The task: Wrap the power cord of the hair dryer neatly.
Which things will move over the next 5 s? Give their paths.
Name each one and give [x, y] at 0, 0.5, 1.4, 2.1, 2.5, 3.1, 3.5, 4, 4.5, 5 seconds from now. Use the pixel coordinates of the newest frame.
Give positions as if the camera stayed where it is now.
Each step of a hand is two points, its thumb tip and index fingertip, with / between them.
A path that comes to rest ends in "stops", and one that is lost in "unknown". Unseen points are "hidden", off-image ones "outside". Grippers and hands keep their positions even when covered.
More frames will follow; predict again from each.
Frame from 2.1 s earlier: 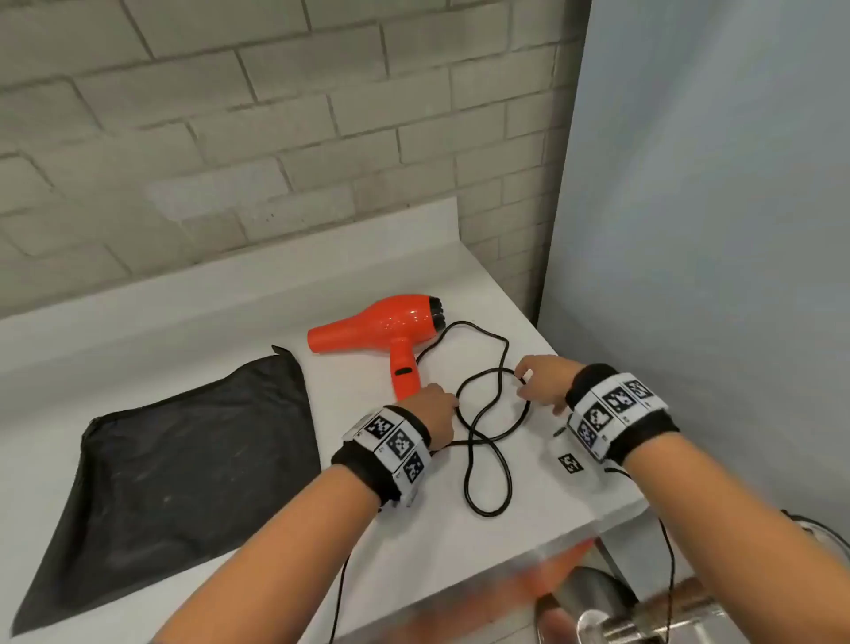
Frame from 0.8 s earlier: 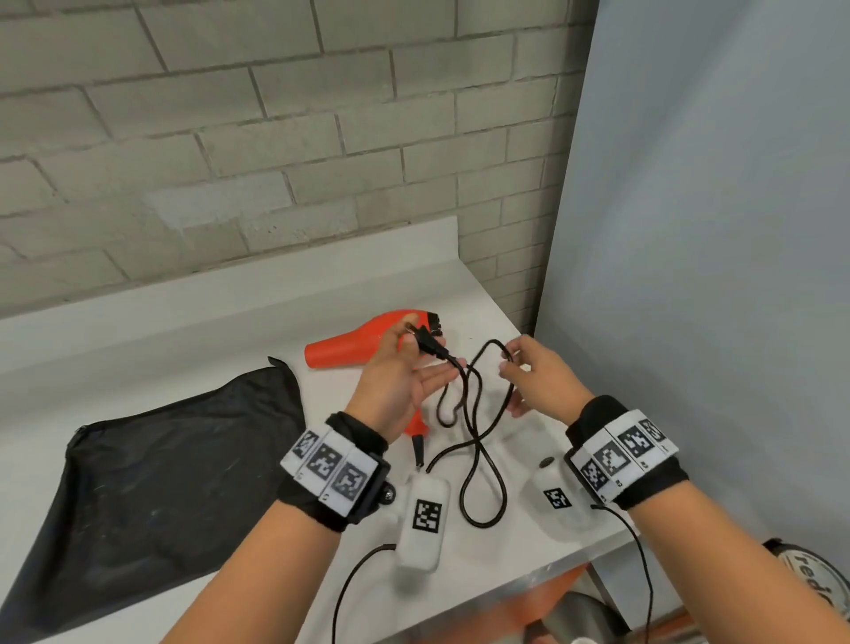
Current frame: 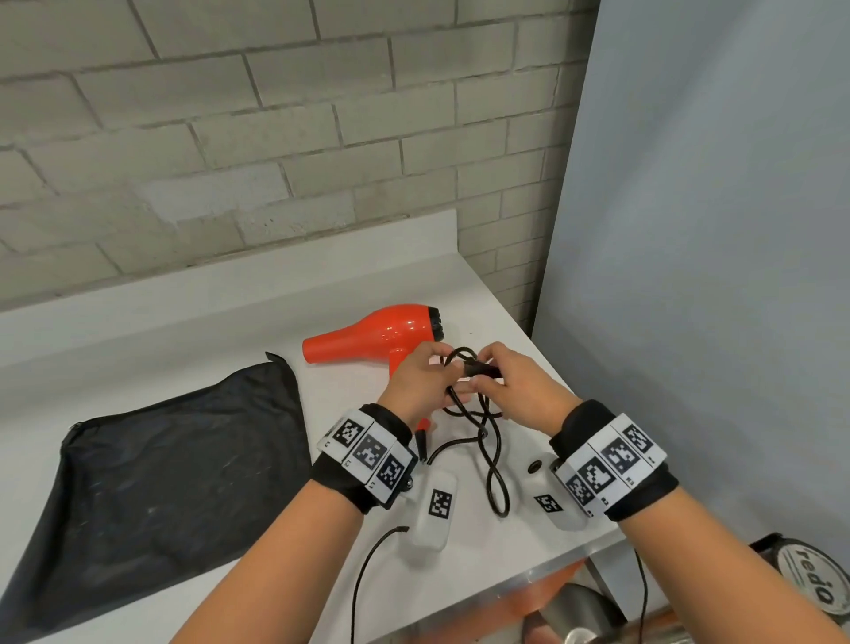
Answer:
black power cord of the hair dryer: [479, 418] [472, 395] [508, 366] [466, 370] [465, 364] [455, 373] [457, 370] [411, 370] [425, 380] [443, 322]
left hand: [459, 359]/[456, 350] [413, 355]/[410, 343] [535, 374]/[520, 329] [415, 304]/[431, 323] [287, 294]/[300, 299] [354, 379]/[343, 385] [436, 365]/[447, 389] [355, 323]/[373, 336] [366, 388]/[345, 350] [439, 358]/[439, 361]
right hand: [472, 372]/[476, 366] [580, 313]/[580, 338] [547, 301]/[558, 293] [487, 380]/[487, 367] [547, 410]/[546, 411] [485, 345]/[489, 343] [447, 331]/[458, 332] [453, 380]/[444, 393] [476, 321]/[458, 314] [445, 297]/[446, 284]

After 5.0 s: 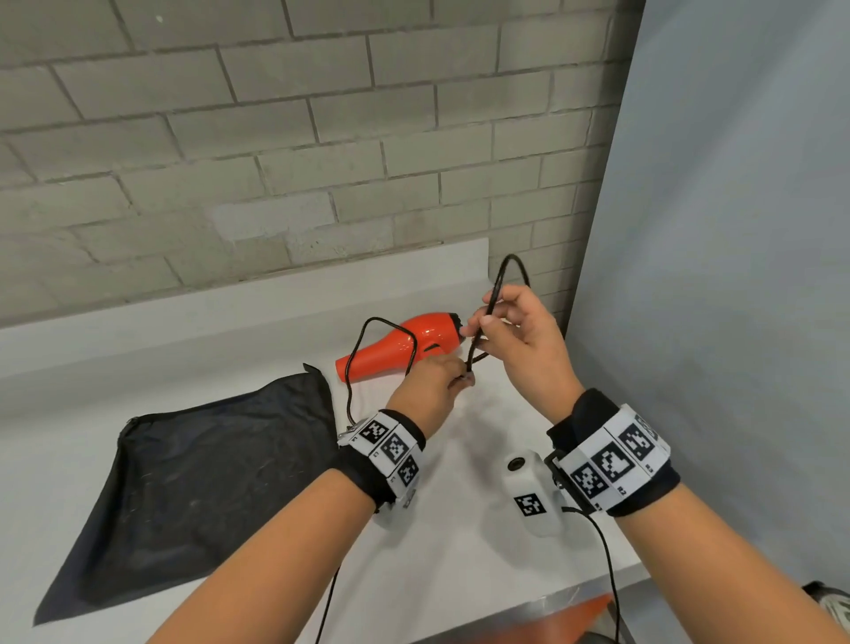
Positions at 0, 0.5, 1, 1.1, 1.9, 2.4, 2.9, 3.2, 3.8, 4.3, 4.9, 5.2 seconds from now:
orange-red hair dryer: [414, 343] [439, 360] [435, 372] [433, 371] [431, 370] [426, 370] [430, 366] [426, 366] [407, 369] [395, 371] stops
black power cord of the hair dryer: [475, 341] [419, 344] [414, 351] [414, 353] [441, 404] [447, 402] [450, 388] [461, 388] [485, 388] [423, 394] [484, 322] [496, 313]
left hand: [469, 375]/[469, 379] [431, 316]/[445, 316] [416, 303]/[428, 306] [412, 301]/[424, 302] [416, 273]/[425, 274] [402, 282]/[404, 294] [395, 303]/[414, 315] [409, 333]/[417, 292] [414, 312]/[413, 285] [402, 311]/[402, 292] [408, 326]/[416, 301] [409, 329]/[419, 309]
right hand: [480, 316]/[482, 305] [415, 421]/[420, 398] [395, 424]/[396, 405] [403, 417]/[400, 421] [445, 332]/[449, 311] [425, 321]/[415, 301] [437, 313]/[430, 298] [436, 315]/[424, 297] [492, 326]/[482, 336] [424, 302]/[425, 309] [445, 205]/[433, 216] [461, 194]/[448, 201]

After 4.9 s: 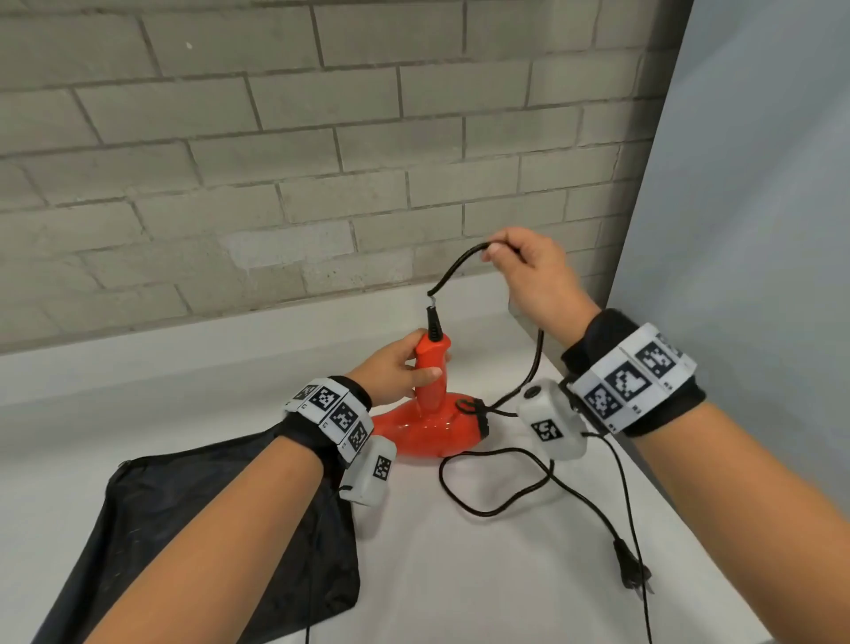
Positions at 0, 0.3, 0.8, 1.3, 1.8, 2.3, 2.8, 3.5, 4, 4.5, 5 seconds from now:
orange-red hair dryer: [428, 425] [429, 429] [432, 429] [436, 435] [449, 445] [458, 462] [462, 479] [451, 481] [448, 478] [464, 495] [463, 493]
black power cord of the hair dryer: [531, 372] [544, 361] [531, 363] [541, 374] [561, 416] [488, 341] [484, 327] [477, 331] [453, 321] [450, 316] [437, 326]
left hand: [439, 370]/[448, 342] [441, 373]/[451, 351] [446, 297]/[447, 271] [442, 242]/[453, 268] [465, 240]/[488, 264] [454, 251]/[489, 240] [474, 263]/[503, 273] [453, 278]/[475, 307] [438, 285]/[481, 296] [433, 284]/[472, 272] [426, 280]/[446, 260]
right hand: [490, 242]/[475, 253] [507, 231]/[491, 238] [487, 239]/[472, 244] [496, 243]/[482, 250] [532, 284]/[514, 287] [489, 372]/[477, 329] [492, 333]/[476, 320] [481, 278]/[471, 300] [460, 386]/[455, 357] [477, 380]/[455, 320] [466, 396]/[448, 364]

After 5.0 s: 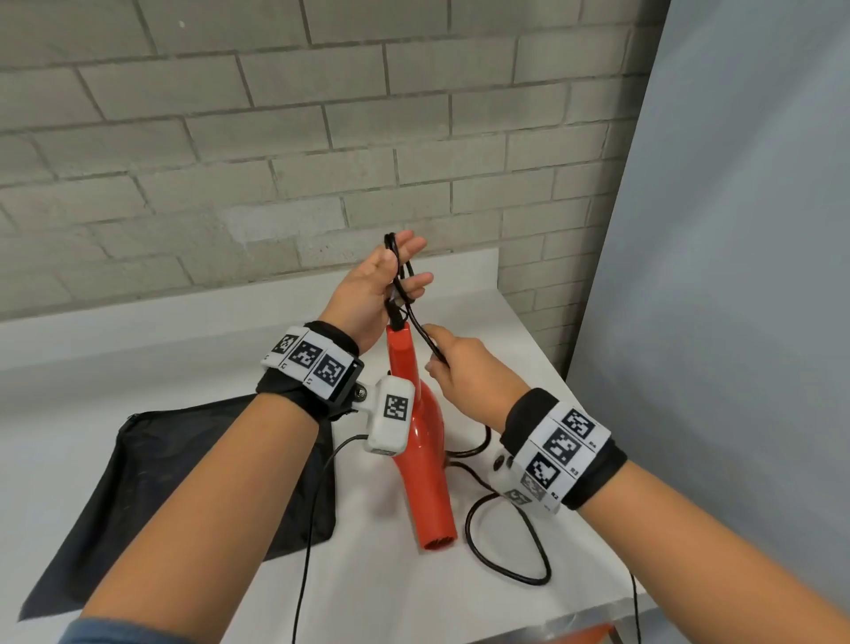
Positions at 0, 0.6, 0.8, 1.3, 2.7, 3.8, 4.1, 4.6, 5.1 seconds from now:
black power cord of the hair dryer: [404, 292] [456, 297] [465, 297] [429, 304] [413, 290] [419, 299] [428, 292] [438, 298] [460, 300]
left hand: [392, 249]/[413, 232] [454, 258]/[479, 304] [457, 252]/[489, 321] [417, 269]/[437, 284] [415, 266]/[440, 252] [404, 249]/[427, 290] [397, 268]/[430, 277] [411, 274]/[416, 299] [427, 278]/[437, 297]
right hand: [428, 356]/[415, 328] [483, 287]/[453, 280] [467, 250]/[455, 248] [456, 272]/[435, 280] [440, 362]/[416, 344] [447, 270]/[430, 290] [458, 266]/[437, 286] [529, 328]/[510, 335] [535, 445]/[515, 431]

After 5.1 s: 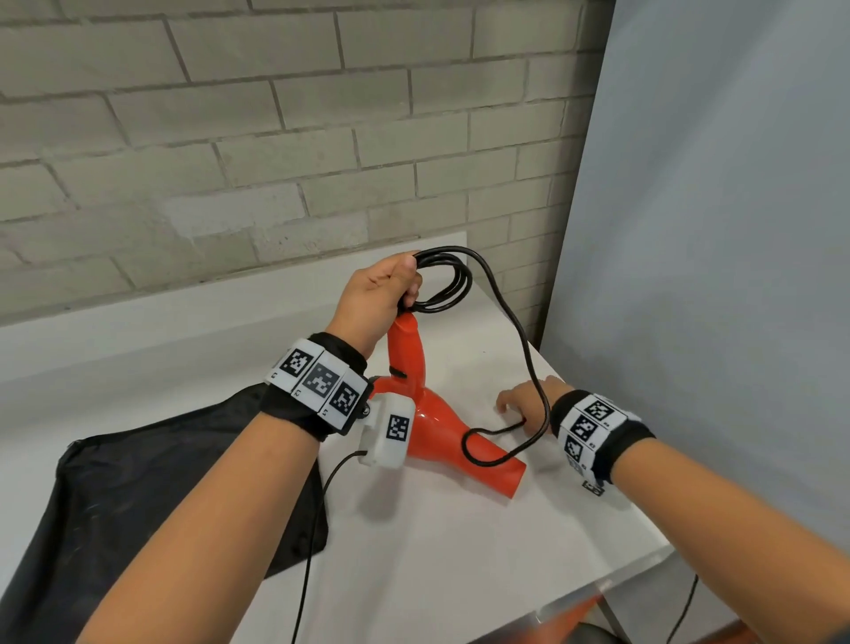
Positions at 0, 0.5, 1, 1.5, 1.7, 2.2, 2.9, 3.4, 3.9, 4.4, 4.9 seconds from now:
orange-red hair dryer: [432, 425] [434, 425] [443, 425] [430, 417] [424, 419] [425, 414] [420, 418] [423, 411] [421, 415] [423, 412] [423, 397]
black power cord of the hair dryer: [441, 281] [447, 280] [448, 284] [431, 282] [426, 286] [425, 278] [408, 282] [405, 282] [401, 285] [404, 274] [404, 270]
left hand: [409, 258]/[419, 279] [415, 258]/[421, 272] [428, 261]/[431, 274] [409, 259]/[421, 255] [392, 255]/[408, 250] [389, 251]/[413, 232] [379, 249]/[403, 237] [384, 235]/[397, 252] [378, 238]/[403, 251] [382, 236]/[408, 267] [383, 229]/[384, 262]
right hand: [525, 424]/[503, 413] [520, 316]/[508, 323] [455, 295]/[461, 300] [441, 267]/[427, 258] [442, 306]/[440, 307] [418, 330]/[402, 296] [406, 327]/[390, 298] [414, 316]/[415, 331] [417, 272]/[424, 286] [392, 203]/[392, 228] [401, 287]/[394, 296]

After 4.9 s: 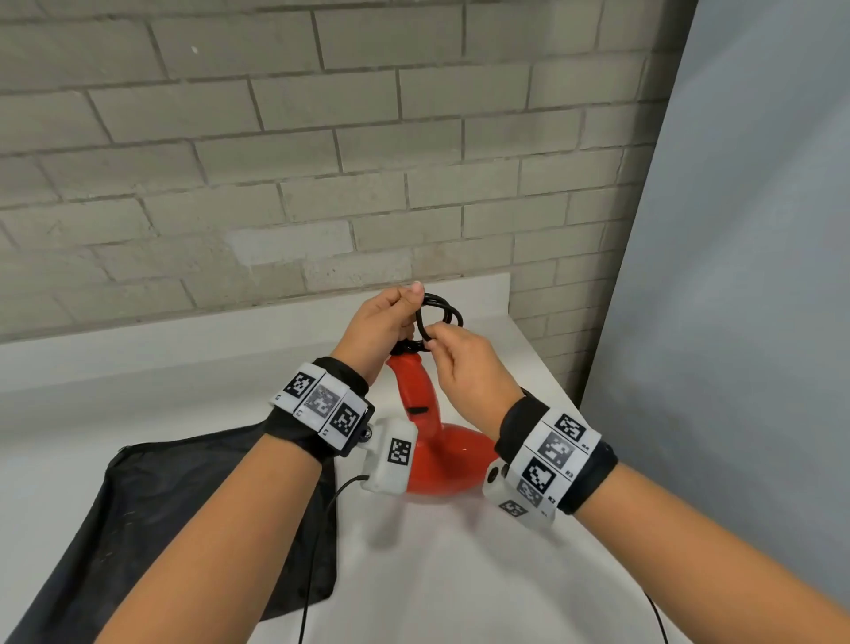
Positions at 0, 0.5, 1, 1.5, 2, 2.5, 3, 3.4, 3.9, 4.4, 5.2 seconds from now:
orange-red hair dryer: [442, 455] [440, 453] [423, 433] [411, 417] [405, 414] [413, 412] [414, 417] [412, 416] [409, 415] [415, 418] [409, 419]
black power cord of the hair dryer: [436, 321] [427, 317] [400, 304] [402, 298] [409, 306] [415, 307] [422, 311] [422, 312] [420, 314] [427, 323] [427, 330]
left hand: [418, 280]/[416, 313] [408, 286]/[415, 302] [376, 271]/[385, 295] [383, 268]/[393, 284] [389, 276]/[397, 292] [396, 279]/[404, 294] [402, 280]/[415, 297] [405, 282]/[421, 293] [407, 284]/[418, 300] [404, 281]/[417, 298] [402, 277]/[412, 307]
right hand: [431, 338]/[424, 345] [522, 379]/[524, 386] [464, 352]/[455, 363] [435, 407]/[414, 423] [452, 392]/[451, 389] [489, 310]/[481, 324] [445, 321]/[441, 327] [436, 297]/[449, 319] [420, 309]/[402, 286] [517, 416]/[517, 429] [412, 359]/[409, 338]

